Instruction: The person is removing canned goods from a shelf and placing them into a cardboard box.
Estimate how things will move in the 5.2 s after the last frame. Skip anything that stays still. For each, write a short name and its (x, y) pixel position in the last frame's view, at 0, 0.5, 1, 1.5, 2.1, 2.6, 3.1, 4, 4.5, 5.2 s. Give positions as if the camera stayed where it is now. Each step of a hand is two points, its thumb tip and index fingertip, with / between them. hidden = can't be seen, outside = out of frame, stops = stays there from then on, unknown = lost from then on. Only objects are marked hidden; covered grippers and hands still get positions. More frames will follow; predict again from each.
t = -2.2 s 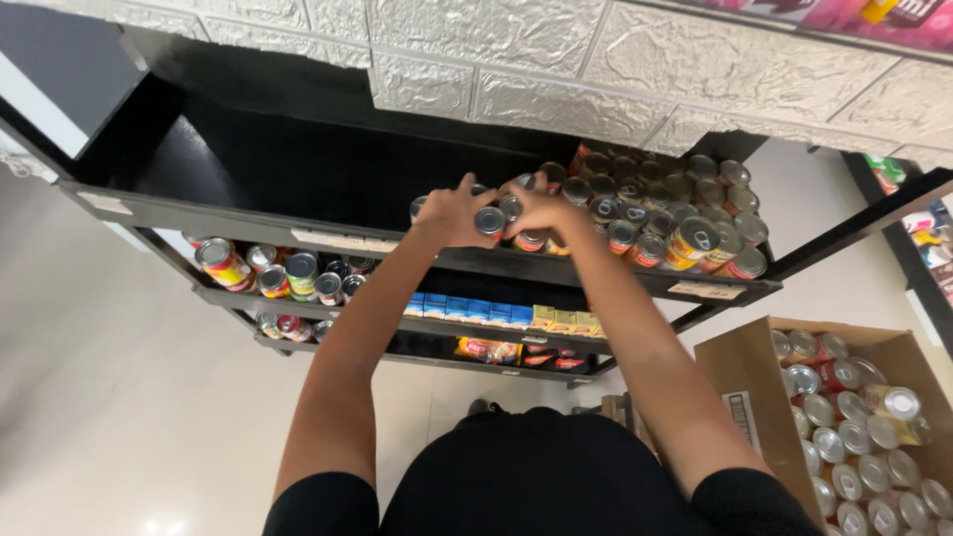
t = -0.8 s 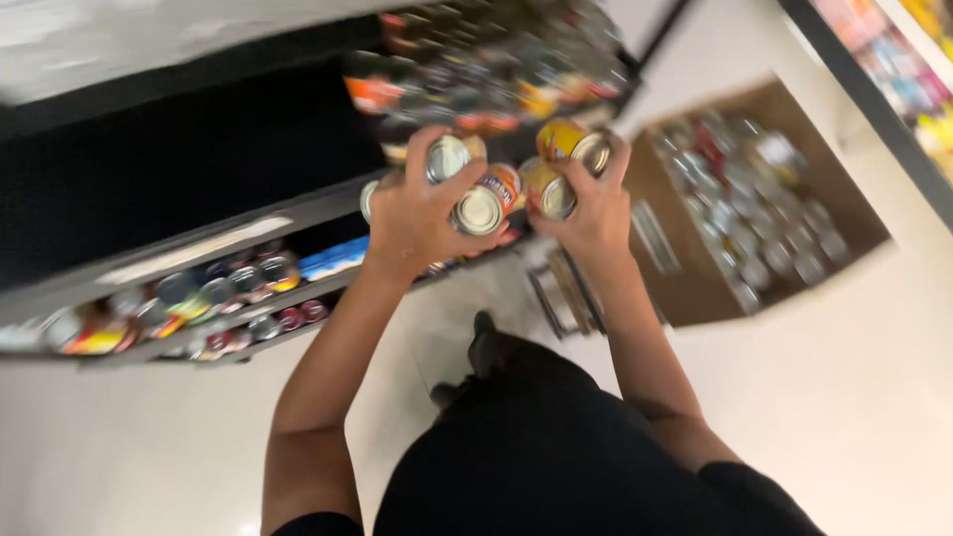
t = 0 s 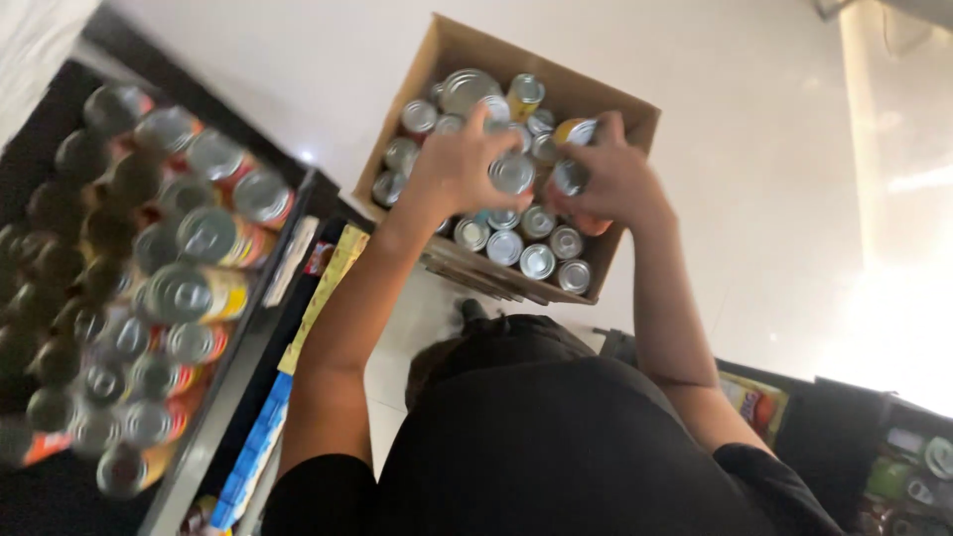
bunch of orange and teal cans: (503, 155) (499, 198) stops
bunch of yellow and red-orange cans: (576, 164) (555, 171) stops
left hand: (526, 200)/(516, 142) (534, 244)/(542, 149) (562, 244)/(577, 177) (605, 388)/(625, 370) outside outside outside outside outside outside
right hand: (554, 206)/(559, 146) (528, 214)/(560, 143) (571, 231)/(581, 204) (591, 400)/(614, 384) outside outside outside outside outside outside

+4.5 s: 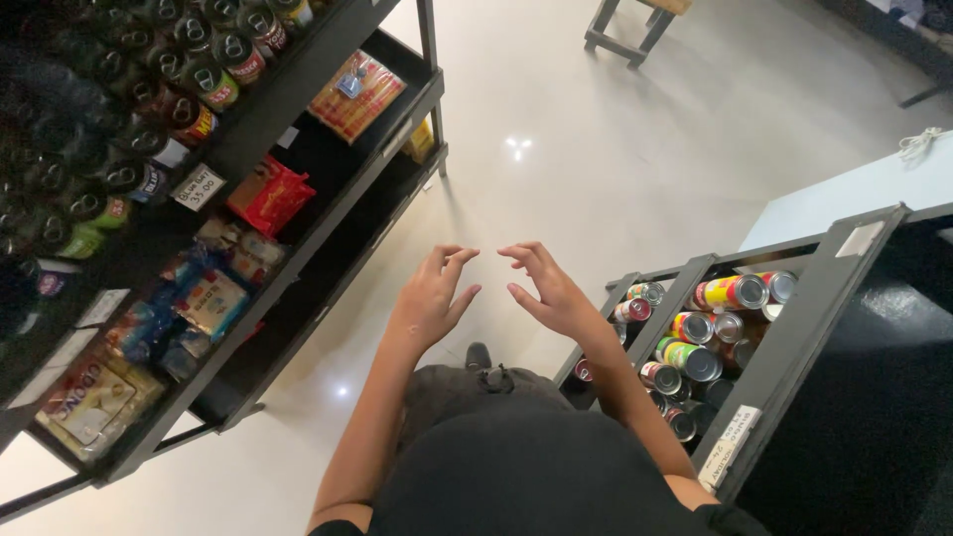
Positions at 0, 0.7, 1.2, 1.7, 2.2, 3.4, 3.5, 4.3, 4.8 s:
left hand: (478, 287)/(475, 253) (477, 301)/(474, 267) (443, 303)/(434, 272) (463, 210)/(469, 179) (520, 165)/(541, 140) outside outside outside outside
right hand: (508, 289)/(500, 251) (498, 298)/(488, 283) (471, 298)/(457, 285) (488, 222)/(479, 208) (526, 187)/(530, 175) outside outside outside outside

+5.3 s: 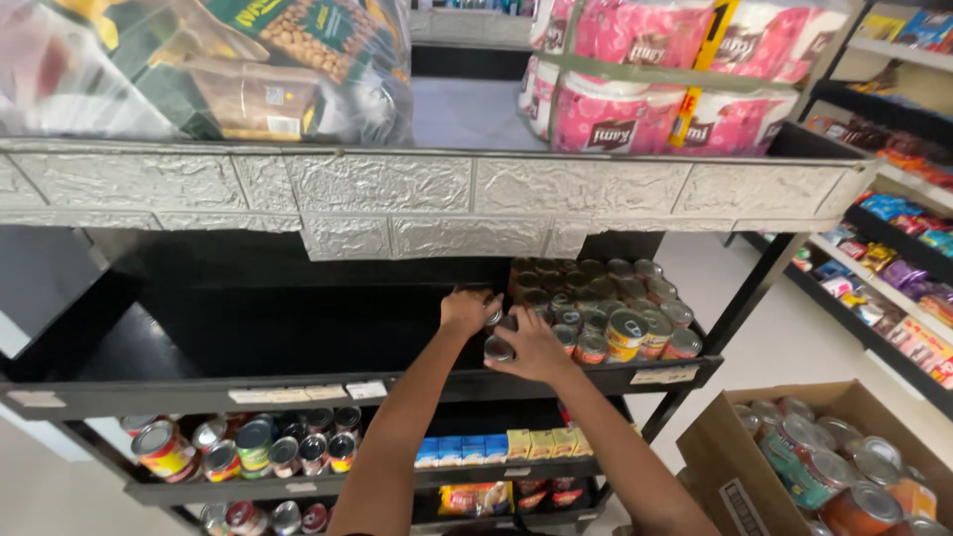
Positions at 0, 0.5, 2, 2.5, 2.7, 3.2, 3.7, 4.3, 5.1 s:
bunch of white and orange cans: (490, 307) (487, 323) (431, 329) (429, 328) (428, 327) (424, 328) (494, 327) (812, 439) (871, 421)
bunch of yellow-orange cans: (502, 345) (494, 351) (463, 350) (459, 351) (457, 350) (461, 343) (546, 344) outside outside
left hand: (504, 302)/(489, 296) (481, 343)/(503, 310) (439, 348)/(427, 314) (434, 350)/(425, 312) (433, 347)/(422, 312) (436, 337)/(417, 311) (507, 339)/(487, 311) (819, 461)/(810, 412) (859, 436)/(901, 415)
right hand: (487, 363)/(494, 330) (483, 368)/(492, 334) (453, 369)/(465, 331) (450, 371)/(456, 330) (440, 367)/(455, 334) (451, 352)/(465, 318) (546, 359)/(572, 321) outside (919, 475)/outside

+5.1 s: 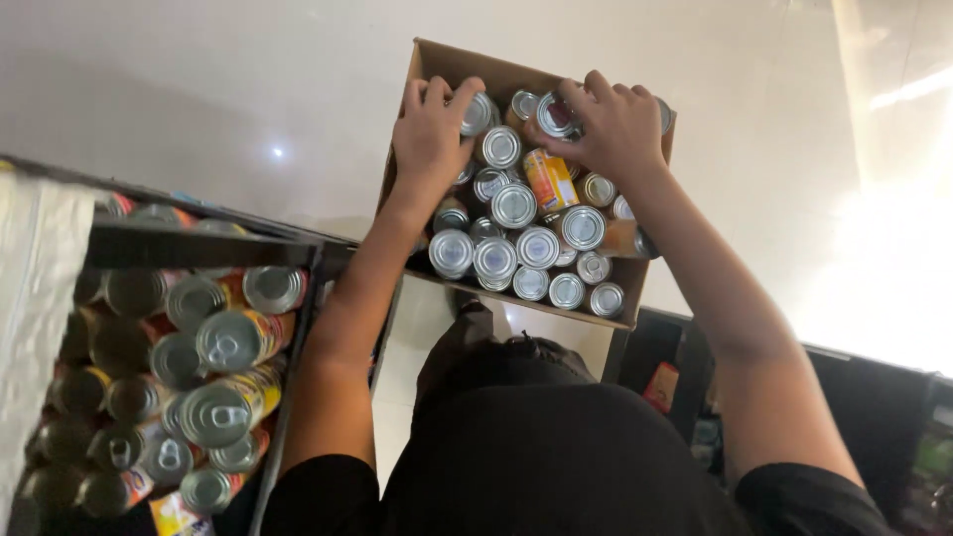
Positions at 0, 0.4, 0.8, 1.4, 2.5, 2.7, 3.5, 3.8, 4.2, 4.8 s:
bunch of white and orange cans: (468, 115) (452, 106) (451, 125) (451, 125) (451, 125) (451, 125) (451, 125) (451, 125) hidden hidden
bunch of yellow-orange cans: (566, 118) (562, 127) (597, 150) (608, 184) (601, 172) stops
left hand: (474, 137)/(479, 86) (476, 154)/(477, 88) (450, 164)/(433, 117) (477, 261)/(437, 250) (495, 189)/(480, 171) (576, 264)/(551, 236) (584, 319)/(567, 299) (541, 432)/(516, 429) outside outside
right hand: (534, 135)/(573, 92) (603, 85)/(606, 75) (604, 180)/(602, 153) (646, 182)/(634, 196) (602, 245)/(615, 224) (591, 266)/(605, 230) (582, 316)/(571, 285) (559, 391)/(547, 383) outside outside

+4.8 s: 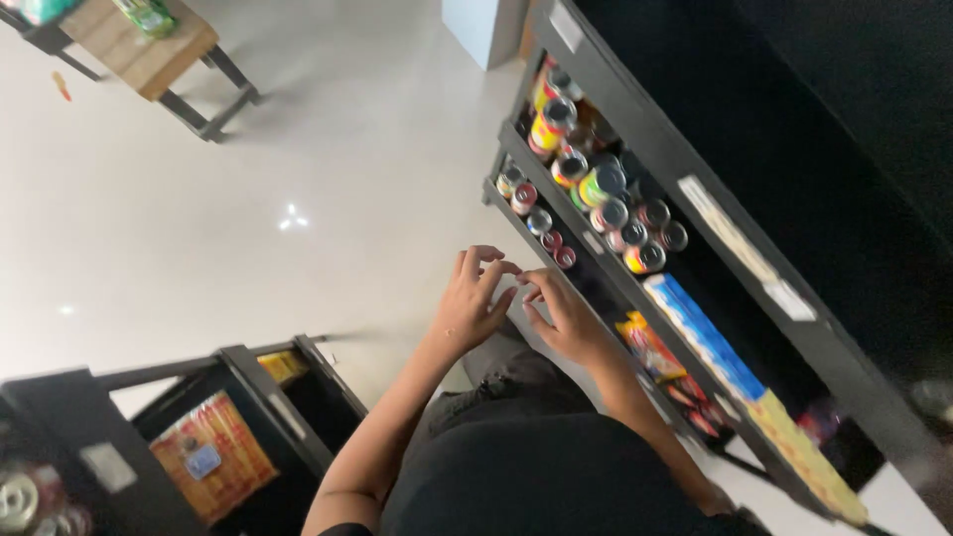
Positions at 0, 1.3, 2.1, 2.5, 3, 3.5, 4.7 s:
left hand: (510, 291)/(515, 267) (409, 85)/(422, 60) (443, 119)/(466, 74) (523, 242)/(556, 213) (671, 388)/(725, 373) (920, 441)/outside (932, 430)/outside
right hand: (526, 304)/(522, 275) (433, 109)/(446, 83) (492, 167)/(508, 141) (564, 279)/(567, 265) (700, 468)/(734, 465) (952, 526)/outside outside

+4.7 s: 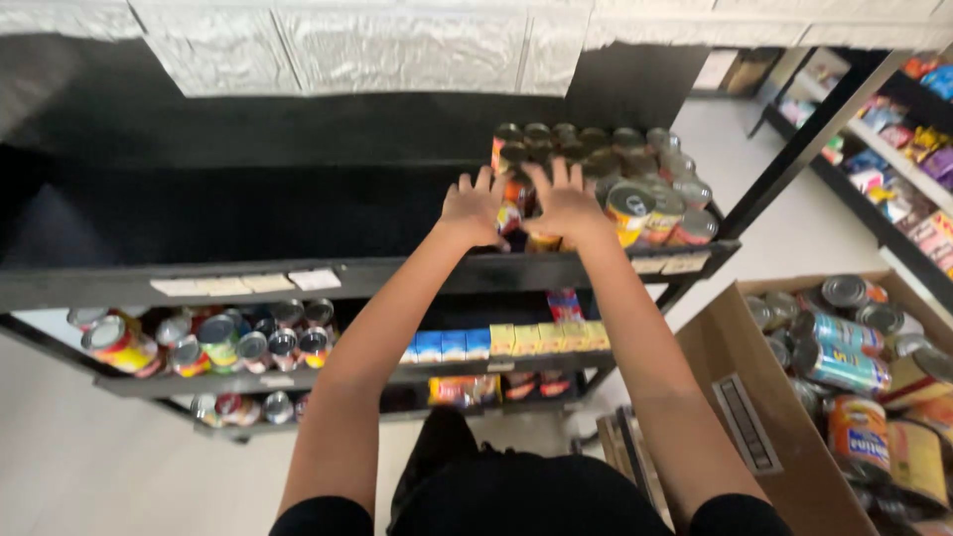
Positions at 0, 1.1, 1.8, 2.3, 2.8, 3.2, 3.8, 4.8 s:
bunch of small orange and yellow cans: (506, 149) (531, 150) (498, 172) (467, 195) (450, 205) (450, 216) (445, 218) (440, 204)
bunch of small cream and orange cans: hidden (557, 168) (533, 175) (511, 200) (494, 203) (497, 205) (483, 201) (488, 194)
left hand: (504, 250)/(502, 172) (561, 151)/(564, 127) (525, 148)/(513, 127) (493, 170)/(481, 156) (450, 220)/(448, 187) (470, 247)/(438, 203) (461, 243)/(427, 212) (455, 233)/(422, 201)
right hand: (522, 227)/(528, 165) (526, 175)/(552, 131) (522, 178)/(530, 132) (493, 198)/(501, 173) (480, 229)/(496, 192) (479, 234)/(492, 188) (477, 232)/(480, 177) (477, 215)/(488, 170)

